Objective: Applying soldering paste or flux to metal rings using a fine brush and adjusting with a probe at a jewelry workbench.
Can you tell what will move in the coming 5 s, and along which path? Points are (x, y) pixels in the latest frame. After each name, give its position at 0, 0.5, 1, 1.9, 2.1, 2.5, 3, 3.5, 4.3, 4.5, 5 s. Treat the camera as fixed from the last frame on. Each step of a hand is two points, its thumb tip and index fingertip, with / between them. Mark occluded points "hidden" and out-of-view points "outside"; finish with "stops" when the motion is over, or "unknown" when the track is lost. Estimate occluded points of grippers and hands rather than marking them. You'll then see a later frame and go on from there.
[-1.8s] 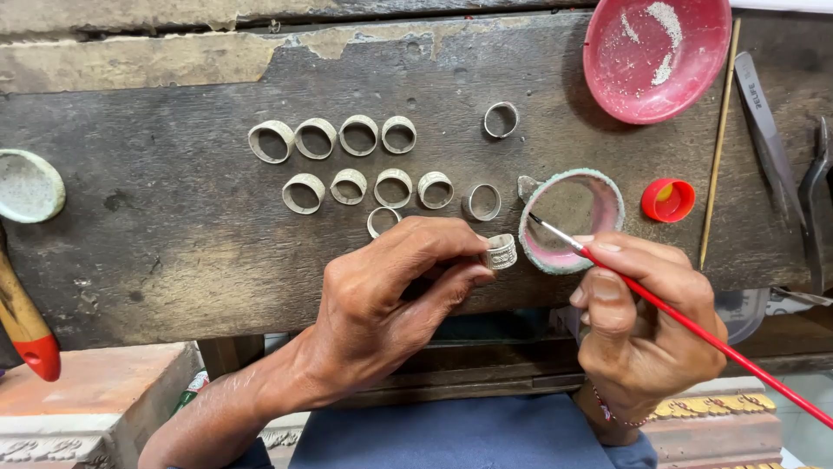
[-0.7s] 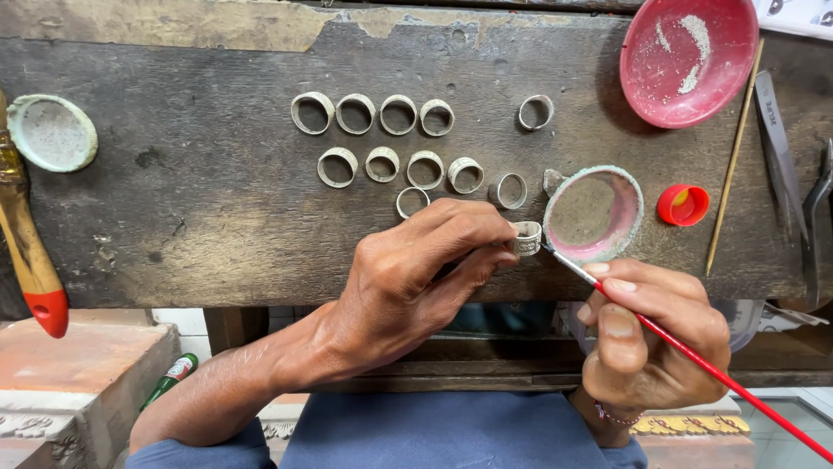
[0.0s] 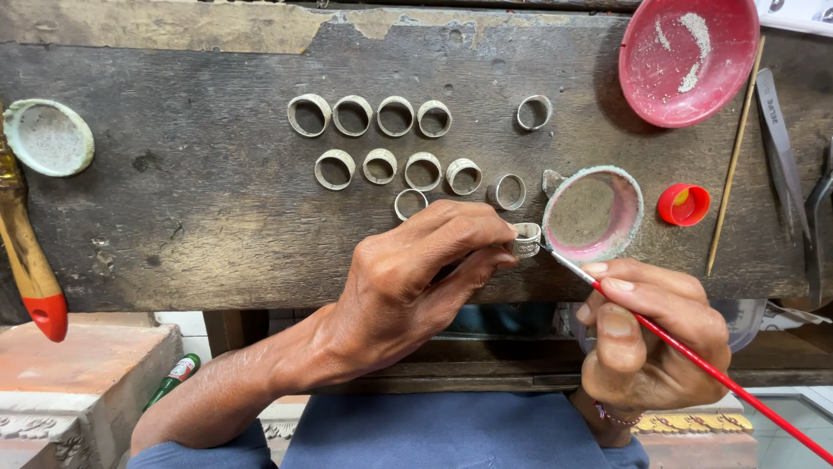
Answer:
thin red-handled paintbrush: (687, 352) (686, 354) (683, 340) (679, 335) (679, 335) (677, 334) (676, 334) (704, 320) (712, 316) stops
right hand: (621, 300)/(620, 291) (624, 303)/(627, 298) (622, 301)/(626, 284) (615, 300)/(620, 281) (618, 300)/(623, 282) (612, 298)/(617, 280) (616, 300)/(621, 282) (647, 276)/(652, 267) (640, 259)/(637, 249) (639, 257)/(636, 245) (645, 261)/(642, 249)

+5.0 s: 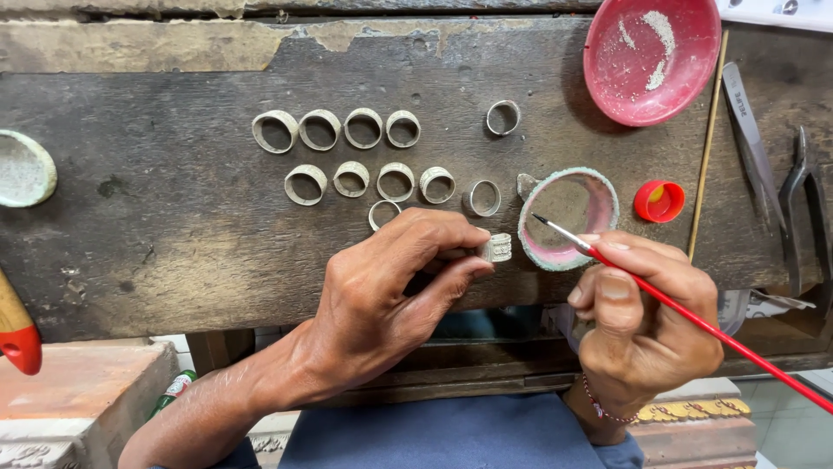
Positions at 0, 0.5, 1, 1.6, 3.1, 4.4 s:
thin red-handled paintbrush: (683, 311) (663, 344) (663, 361) (654, 369) (647, 366) (661, 367)
right hand: (617, 264)/(615, 251) (606, 310)/(613, 292) (597, 313)/(600, 300) (585, 313)/(590, 303) (582, 312)/(587, 302) (595, 312)/(604, 304)

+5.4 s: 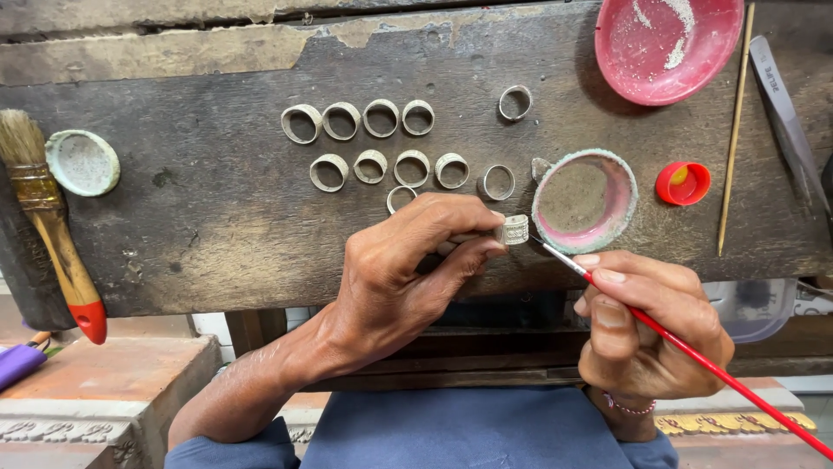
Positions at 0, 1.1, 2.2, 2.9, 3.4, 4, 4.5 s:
thin red-handled paintbrush: (679, 344) (678, 342) (690, 336) (702, 301) (704, 303) (666, 346) (663, 349)
wide patterned silver ring: (514, 229) (512, 232) (512, 232) (511, 229) (510, 228) (496, 233) (492, 231)
left hand: (498, 247)/(495, 227) (496, 248)/(495, 230) (494, 248)/(493, 230) (494, 246)/(491, 227) (495, 247)/(491, 226) (482, 248)/(476, 235) (481, 247)/(474, 236)
right hand: (614, 287)/(608, 286) (605, 283)/(606, 278) (625, 282)/(629, 277) (626, 243)/(625, 233) (632, 250)/(629, 236) (604, 296)/(610, 289) (596, 297)/(606, 290)

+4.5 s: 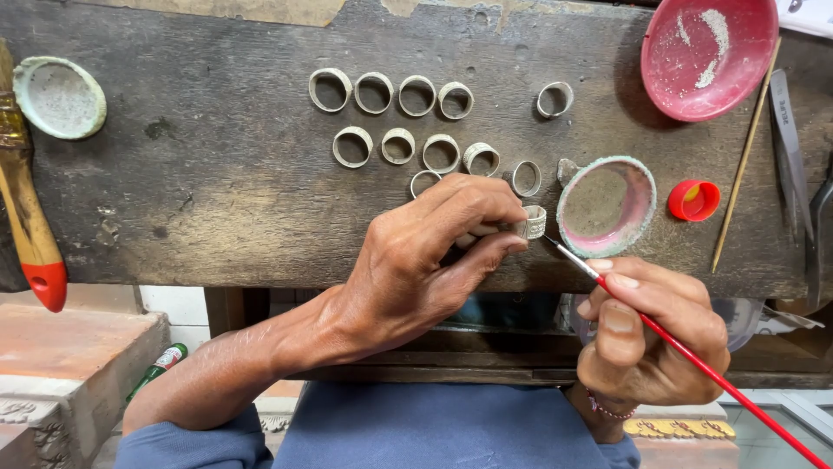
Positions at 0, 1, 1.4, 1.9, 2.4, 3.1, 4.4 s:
thin red-handled paintbrush: (687, 353) (677, 347) (684, 348) (689, 351) (690, 348) (641, 324) (691, 320)
wide patterned silver ring: (532, 221) (531, 219) (534, 224) (535, 230) (533, 226) (557, 255) (563, 249)
left hand: (518, 238)/(514, 225) (518, 238)/(518, 219) (521, 239)/(517, 221) (523, 244)/(523, 222) (526, 246)/(516, 234) (555, 291)/(545, 277) (557, 281)/(548, 275)
right hand: (624, 299)/(631, 292) (619, 294)/(622, 290) (623, 295)/(627, 289) (625, 292)/(627, 290) (626, 290)/(626, 287) (596, 300)/(626, 295) (678, 287)/(686, 280)

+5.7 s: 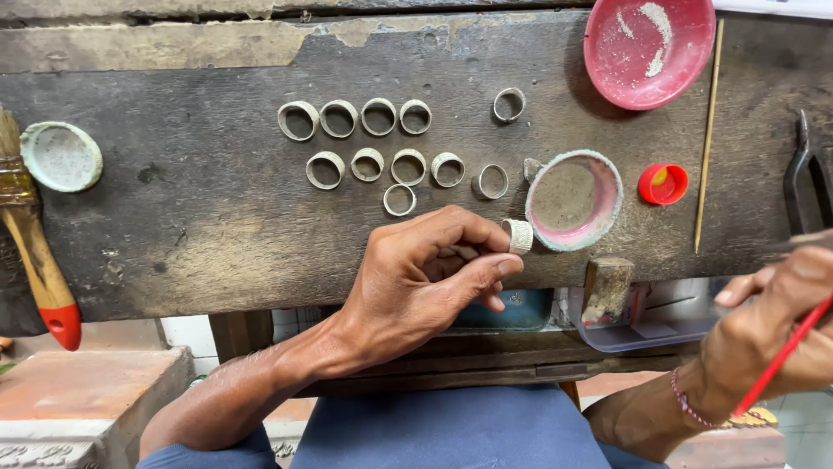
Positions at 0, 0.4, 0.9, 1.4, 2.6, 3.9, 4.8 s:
thin red-handled paintbrush: (794, 341) (666, 326) (647, 322) (633, 317) (631, 318) (630, 322) (637, 322)
steel tweezers: (812, 238) (708, 373) (669, 341) (663, 336) (661, 335) stops
right hand: (822, 261)/(759, 300) (614, 321)/(628, 308) (608, 309)/(624, 297) (598, 304)/(604, 293) (595, 305)/(605, 292) (597, 307)/(599, 296) (604, 306)/(604, 296)

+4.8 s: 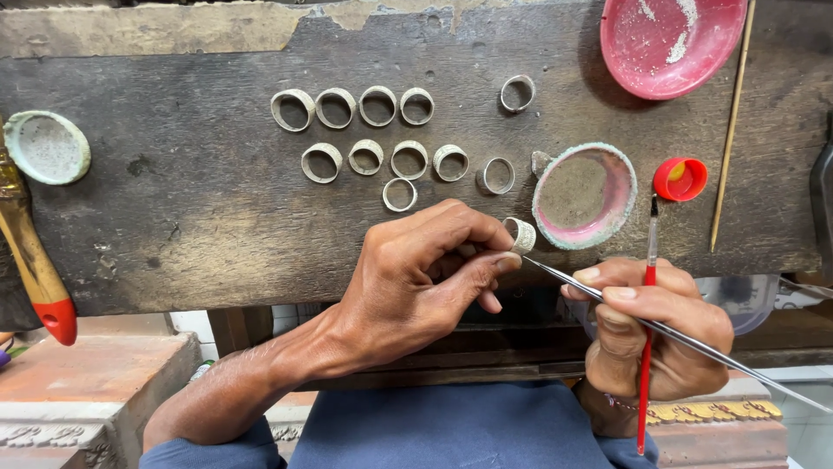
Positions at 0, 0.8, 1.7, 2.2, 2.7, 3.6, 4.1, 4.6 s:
thin red-handled paintbrush: (648, 326) (627, 320) (631, 323) (624, 337) (624, 335) (539, 360) (432, 350) (619, 349)
wide patterned silver ring: (519, 234) (485, 225) stops
steel tweezers: (677, 335) (649, 335) (628, 315) (633, 328) (633, 330) (545, 375) (450, 386) (640, 319)
flat pale grey tile piece: hidden hidden hidden hidden hidden (276, 256) (325, 267) (332, 259)
left hand: (515, 262)/(505, 263) (465, 246)/(479, 256) (51, 135)/outside unknown
right hand: (614, 307)/(614, 296) (590, 300)/(590, 288) (612, 277)/(611, 294) (603, 299)/(622, 298) (608, 297)/(620, 302) (500, 329)/(509, 329) (398, 340)/(394, 322) (597, 260)/(552, 280)

